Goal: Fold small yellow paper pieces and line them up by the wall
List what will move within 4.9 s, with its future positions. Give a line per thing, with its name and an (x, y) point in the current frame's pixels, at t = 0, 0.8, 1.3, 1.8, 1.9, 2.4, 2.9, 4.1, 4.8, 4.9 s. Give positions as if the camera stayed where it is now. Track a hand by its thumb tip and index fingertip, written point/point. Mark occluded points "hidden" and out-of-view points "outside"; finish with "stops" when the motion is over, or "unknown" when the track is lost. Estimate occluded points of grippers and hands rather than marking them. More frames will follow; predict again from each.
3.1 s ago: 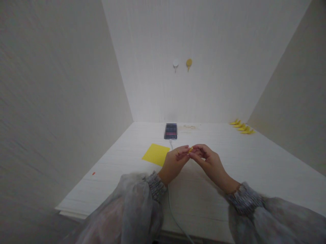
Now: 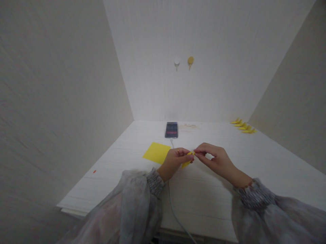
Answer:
yellow origami crane: (189, 158) (188, 156) (190, 152) (189, 151) (189, 155) (190, 155) (190, 157) (192, 149) (191, 151) (191, 152)
left hand: (195, 156)/(194, 157) (194, 153)/(195, 153) (193, 153)/(192, 153) (193, 153)/(192, 153) (194, 154)/(192, 154) (194, 153)/(192, 153) (195, 154)/(194, 155) (193, 150)/(190, 154) (190, 151)/(188, 156) (190, 152)/(188, 157)
right hand: (197, 155)/(194, 155) (197, 158)/(192, 156) (195, 153)/(193, 153) (195, 152)/(195, 154) (195, 152)/(195, 154) (198, 148)/(196, 152) (195, 152)/(196, 156) (197, 153)/(198, 158) (202, 146)/(198, 148) (203, 143)/(196, 146)

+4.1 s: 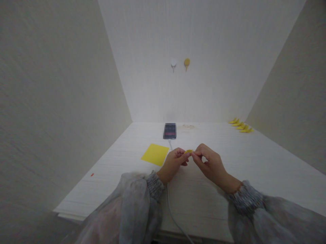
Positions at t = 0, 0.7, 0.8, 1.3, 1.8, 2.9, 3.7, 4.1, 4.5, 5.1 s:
yellow origami crane: (189, 152) (188, 153) (189, 155) (193, 163) (193, 163) (188, 164) (188, 164) (188, 161) stops
left hand: (190, 152)/(187, 156) (188, 153)/(186, 158) (188, 154)/(185, 160) (191, 161)/(188, 164) (192, 163)/(188, 170) (184, 160)/(183, 168) (183, 160)/(182, 167) (185, 157)/(183, 166) (183, 156)/(182, 164) (181, 154)/(181, 165)
right hand: (194, 155)/(195, 160) (199, 148)/(196, 151) (200, 146)/(194, 148) (191, 156)/(193, 168) (191, 159)/(192, 170) (189, 159)/(192, 168) (190, 157)/(192, 167) (190, 154)/(193, 165) stops

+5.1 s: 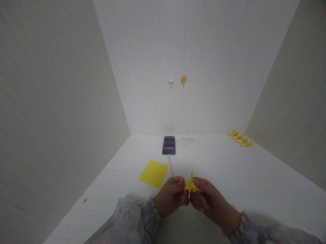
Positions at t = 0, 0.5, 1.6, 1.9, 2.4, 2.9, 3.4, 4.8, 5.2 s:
left hand: (183, 179)/(184, 192) (182, 180)/(183, 190) (179, 177)/(181, 188) (180, 178)/(180, 186) (177, 175)/(182, 189) (188, 183)/(184, 190) (187, 184)/(183, 190) (182, 180)/(179, 187) (182, 180)/(179, 186)
right hand: (194, 179)/(199, 194) (193, 180)/(199, 194) (195, 179)/(201, 193) (198, 177)/(204, 192) (197, 178)/(203, 192) (194, 179)/(196, 193) (197, 182)/(200, 191) (201, 173)/(202, 186) (201, 173)/(201, 183)

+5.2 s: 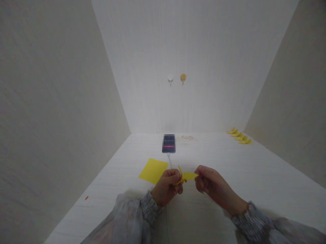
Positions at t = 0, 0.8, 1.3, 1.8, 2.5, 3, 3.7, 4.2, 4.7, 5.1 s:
yellow origami crane: (185, 177) (187, 178) (188, 180) (189, 180) (189, 182) (190, 180) (192, 177) (193, 178) (193, 176) (190, 176)
left hand: (181, 174)/(178, 181) (182, 175)/(179, 182) (184, 176)/(180, 183) (184, 177)/(181, 184) (186, 177)/(184, 186) (182, 175)/(182, 181) (178, 173)/(179, 180) (178, 174)/(179, 179) (173, 167)/(180, 178) (183, 173)/(181, 181)
right hand: (199, 168)/(200, 178) (196, 168)/(200, 183) (194, 172)/(199, 186) (195, 174)/(198, 184) (191, 175)/(194, 186) (193, 175)/(196, 185) (195, 173)/(196, 182) (195, 172)/(197, 182) (196, 171)/(197, 181) (196, 168)/(194, 181)

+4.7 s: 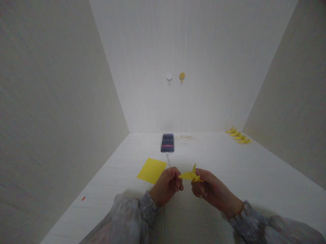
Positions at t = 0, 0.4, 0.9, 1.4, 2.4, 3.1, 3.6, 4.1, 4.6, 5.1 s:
yellow origami crane: (192, 176) (189, 176) (188, 173) (189, 177) (274, 165) (253, 146) (251, 144) stops
left hand: (172, 167)/(179, 177) (182, 173)/(180, 181) (183, 175)/(181, 182) (188, 184)/(183, 189) (195, 184)/(196, 190) (197, 179)/(195, 185) stops
right hand: (195, 171)/(196, 181) (195, 168)/(193, 181) (192, 179)/(195, 178) (195, 181)/(197, 185) (284, 167)/(281, 168) (259, 147)/(259, 150) (259, 146)/(258, 147) stops

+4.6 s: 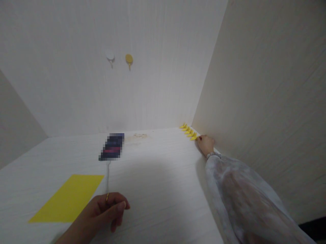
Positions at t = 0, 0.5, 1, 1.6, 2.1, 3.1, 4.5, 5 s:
flat yellow paper square: (69, 198) (69, 198) (69, 198) (69, 198) (69, 198) (84, 188) (116, 175) (117, 172)
left hand: (128, 201)/(127, 210) (127, 202)/(127, 210) (127, 203)/(127, 210) (109, 214)/(114, 220) (79, 200)/(86, 200) (81, 217)/(85, 196) (66, 207)/(84, 192) (55, 203)/(76, 193)
right hand: (199, 138)/(199, 140) (199, 138)/(199, 140) (205, 138)/(203, 137) (116, 186)/(110, 189) (138, 171)/(135, 171) (122, 189)/(118, 192) (103, 198)/(108, 197) (115, 188)/(121, 196)

